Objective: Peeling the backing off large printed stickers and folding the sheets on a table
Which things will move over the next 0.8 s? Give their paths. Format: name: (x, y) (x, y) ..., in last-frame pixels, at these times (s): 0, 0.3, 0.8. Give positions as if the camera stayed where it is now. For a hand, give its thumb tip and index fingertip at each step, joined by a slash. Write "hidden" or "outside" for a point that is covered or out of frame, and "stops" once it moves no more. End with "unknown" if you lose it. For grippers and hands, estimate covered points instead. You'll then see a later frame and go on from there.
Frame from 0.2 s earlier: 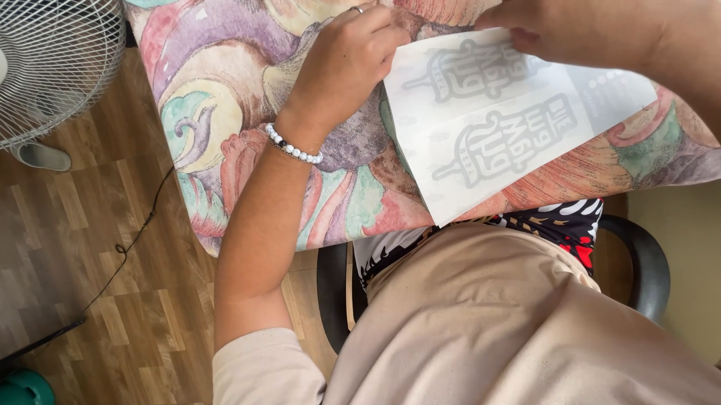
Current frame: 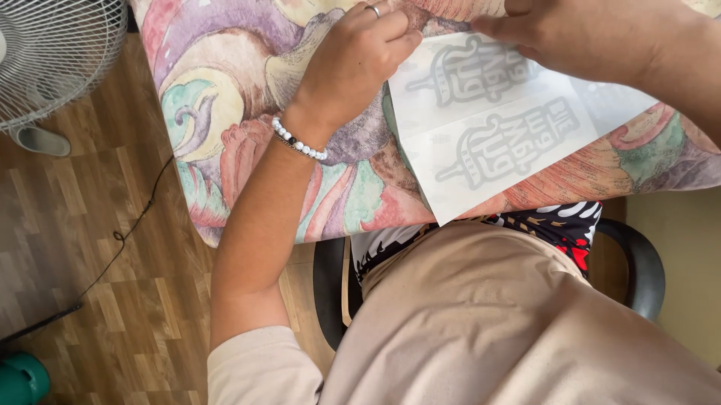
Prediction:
left hand: (407, 38)/(397, 53) (415, 41)/(412, 45) (418, 39)/(408, 48)
right hand: (534, 35)/(479, 24) (535, 32)/(472, 32) (506, 31)/(457, 30)

